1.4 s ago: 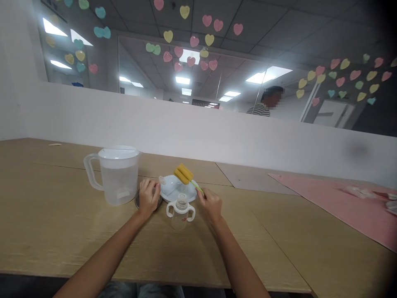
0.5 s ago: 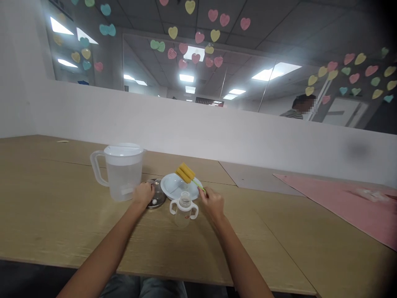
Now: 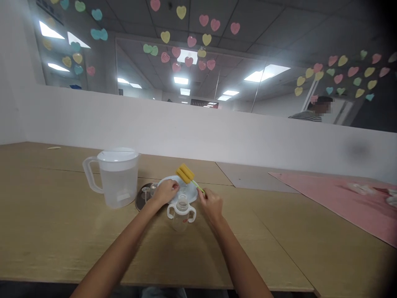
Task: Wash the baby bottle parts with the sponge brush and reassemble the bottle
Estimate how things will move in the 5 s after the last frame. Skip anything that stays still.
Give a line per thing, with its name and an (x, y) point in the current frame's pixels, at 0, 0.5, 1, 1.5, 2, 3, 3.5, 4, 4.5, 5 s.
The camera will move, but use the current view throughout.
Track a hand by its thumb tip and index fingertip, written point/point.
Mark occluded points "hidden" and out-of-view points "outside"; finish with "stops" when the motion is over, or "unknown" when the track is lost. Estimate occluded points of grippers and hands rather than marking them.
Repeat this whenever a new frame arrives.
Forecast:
yellow sponge brush with green handle: (192, 180) (193, 179) (194, 180) (193, 179) (193, 179) (188, 184) (187, 187) (196, 179) stops
clear silicone nipple: hidden hidden hidden hidden (177, 192) (166, 180) (163, 186) (146, 184) hidden hidden
left hand: (177, 186)/(177, 187) (184, 193)/(183, 191) (182, 198)/(183, 192) (178, 192)/(182, 193) (177, 189)/(178, 188) (168, 178)/(166, 174) (167, 188)/(166, 178) (152, 183)/(153, 181) (152, 197)/(156, 187) (153, 194)/(155, 188)

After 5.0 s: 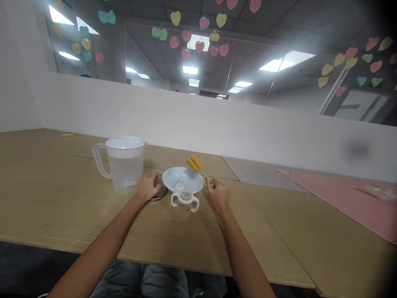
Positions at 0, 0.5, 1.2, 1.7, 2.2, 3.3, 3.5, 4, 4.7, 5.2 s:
yellow sponge brush with green handle: (202, 171) (202, 172) (191, 179) (190, 183) (195, 173) (197, 172) (197, 173) (197, 172) (197, 173) (205, 168)
white bottle collar ring: (179, 187) (175, 179) (169, 168) (176, 174) (170, 174) (159, 188) (158, 189) stops
left hand: (159, 183)/(160, 178) (182, 188)/(181, 188) (167, 165)/(171, 167) (177, 176)/(174, 168) (173, 176)/(168, 167) (160, 187)/(161, 178) (160, 190)/(161, 180) (161, 189)/(159, 187) (188, 207)/(187, 191) (193, 208)/(193, 196)
right hand: (207, 178)/(211, 186) (208, 179)/(211, 186) (200, 184)/(205, 189) (197, 186)/(203, 191) (202, 181)/(206, 186) (204, 180)/(208, 186) (204, 180)/(207, 187) (203, 180)/(207, 187) (204, 180)/(207, 187) (212, 180)/(211, 176)

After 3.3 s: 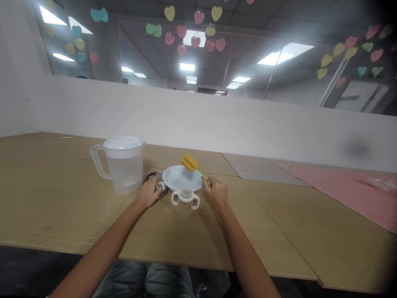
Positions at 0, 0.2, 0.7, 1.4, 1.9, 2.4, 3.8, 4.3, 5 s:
yellow sponge brush with green handle: (197, 170) (197, 170) (197, 170) (198, 169) (205, 164) (191, 167) (195, 164) (212, 161) (209, 182)
clear baby bottle with white handles: (185, 203) (185, 203) (185, 203) (187, 206) (188, 205) (162, 162) (169, 152) (178, 165) (188, 202)
left hand: (160, 186)/(162, 176) (161, 189)/(161, 178) (162, 188)/(160, 185) (189, 204)/(187, 189) (193, 205)/(194, 193) (175, 164)/(174, 152) (172, 155)/(179, 148) (187, 170)/(186, 158) (194, 208)/(190, 189)
right hand: (204, 177)/(208, 183) (204, 177)/(208, 183) (203, 177)/(207, 184) (204, 177)/(208, 184) (212, 177)/(211, 173) (202, 180)/(198, 173) (207, 178)/(204, 176) (215, 176)/(213, 175) (215, 188)/(211, 191)

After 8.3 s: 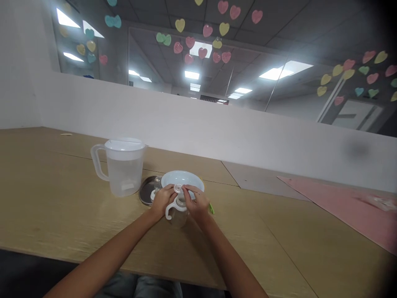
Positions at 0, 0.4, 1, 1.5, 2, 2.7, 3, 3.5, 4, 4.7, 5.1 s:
right hand: (186, 189)/(182, 186) (186, 189)/(182, 188) (183, 186)/(183, 184) (186, 188)/(184, 188) (183, 189)/(182, 192) (188, 185)/(187, 178) (190, 187)/(187, 179) (188, 187)/(183, 183) (185, 188)/(181, 187) (188, 189)/(184, 186) (183, 186)/(179, 183)

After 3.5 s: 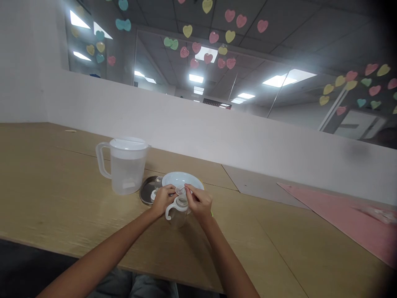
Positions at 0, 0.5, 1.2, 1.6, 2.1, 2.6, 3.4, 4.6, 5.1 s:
clear straw with white weight: (177, 191) (178, 191) (176, 186) (176, 187) (177, 188) (178, 188) (175, 181) (184, 187) (182, 208)
thin wire straw brush: (184, 189) (183, 190) (184, 187) (182, 184) (183, 184) (184, 189) (195, 182) (193, 191) (192, 191)
left hand: (180, 192)/(182, 196) (180, 191)/(182, 195) (176, 186)/(179, 187) (177, 187)/(178, 190) (179, 190)/(180, 192) (179, 187)/(181, 188) (176, 181)/(179, 181) (187, 182)/(187, 187) (183, 192)/(189, 195)
right hand: (188, 189)/(184, 185) (185, 189)/(181, 189) (188, 190)/(184, 187) (183, 188)/(180, 184) (183, 184)/(182, 181) (186, 190)/(181, 186) (205, 182)/(200, 181) (201, 187)/(197, 189) (201, 188)/(197, 189)

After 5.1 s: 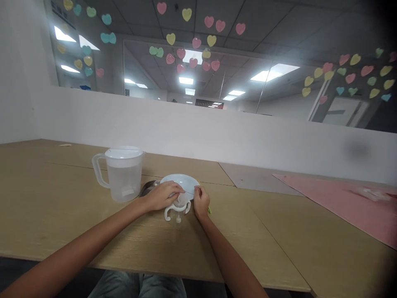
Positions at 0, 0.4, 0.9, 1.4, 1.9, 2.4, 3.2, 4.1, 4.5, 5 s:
clear baby bottle with white handles: (178, 213) (178, 213) (178, 213) (178, 213) (178, 213) (176, 213) (173, 215) (171, 210) stops
white bottle collar ring: hidden (156, 199) (160, 179) (188, 182) (180, 177) (199, 180) (177, 198) (172, 198) stops
clear silicone nipple: hidden hidden hidden (191, 181) (183, 175) (201, 175) (181, 196) (176, 193) stops
left hand: (179, 193)/(186, 195) (160, 190)/(161, 186) (160, 175)/(158, 176) (189, 174)/(188, 173) (181, 172)/(179, 172) (178, 200)/(172, 176) (178, 211)/(175, 189) (175, 209)/(176, 193) (174, 210)/(175, 193) (174, 210)/(173, 189)
right hand: (197, 187)/(194, 188) (200, 186)/(196, 188) (203, 184)/(200, 184) (193, 183)/(195, 173) (184, 175)/(180, 167) (193, 177)/(199, 171) (175, 194)/(178, 192) (179, 197)/(178, 191) (180, 194)/(180, 189) (180, 200)/(176, 188)

